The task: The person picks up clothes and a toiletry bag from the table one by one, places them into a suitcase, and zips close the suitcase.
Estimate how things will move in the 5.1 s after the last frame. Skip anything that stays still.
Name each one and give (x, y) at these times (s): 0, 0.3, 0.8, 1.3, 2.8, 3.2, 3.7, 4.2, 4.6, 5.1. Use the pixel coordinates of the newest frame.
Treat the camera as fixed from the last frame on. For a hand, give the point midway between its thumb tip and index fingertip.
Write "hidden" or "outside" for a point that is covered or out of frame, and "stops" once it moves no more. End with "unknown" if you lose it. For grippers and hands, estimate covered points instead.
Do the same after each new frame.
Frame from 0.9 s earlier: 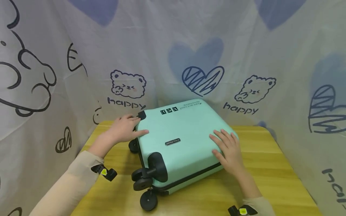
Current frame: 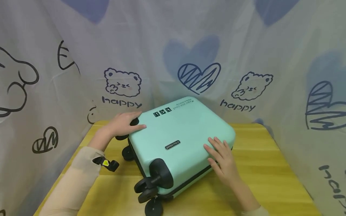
mint green hard-shell suitcase: (178, 143) (177, 144) (174, 147) (174, 147) (186, 140) stops
left hand: (143, 118) (139, 127) (134, 142) (137, 143) (165, 143) unknown
right hand: (204, 150) (208, 145) (205, 139) (190, 166) (228, 146) (240, 154) (226, 170) (222, 174) (221, 176) (224, 177)

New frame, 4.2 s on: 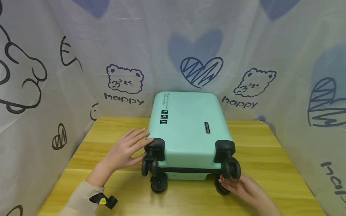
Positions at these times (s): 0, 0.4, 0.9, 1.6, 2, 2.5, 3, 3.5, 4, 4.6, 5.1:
left hand: (150, 144) (153, 144) (153, 144) (152, 141) (156, 143) (155, 143) (155, 144) (157, 143) (157, 144) (157, 144) (154, 143)
right hand: (223, 170) (223, 172) (226, 172) (227, 173) (226, 169) (225, 167) (225, 168) (221, 170) (191, 174) (184, 175) (170, 176)

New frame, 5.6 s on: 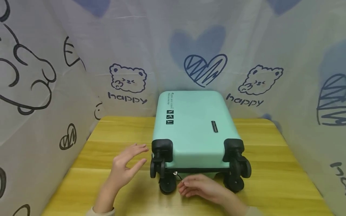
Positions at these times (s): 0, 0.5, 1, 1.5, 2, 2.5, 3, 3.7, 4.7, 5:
left hand: (147, 152) (158, 163) (187, 180) (200, 182) (185, 180) (174, 175) (175, 174) (168, 174) (151, 167) (150, 166)
right hand: (180, 181) (197, 162) (208, 141) (207, 146) stops

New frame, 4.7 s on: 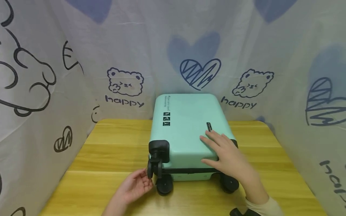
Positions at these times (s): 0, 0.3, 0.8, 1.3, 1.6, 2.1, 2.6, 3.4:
left hand: (147, 167) (147, 167) (147, 167) (147, 168) (145, 166) (143, 157) (144, 156) unknown
right hand: (198, 147) (180, 146) (157, 149) (153, 146) (153, 147) (153, 147) (164, 147) unknown

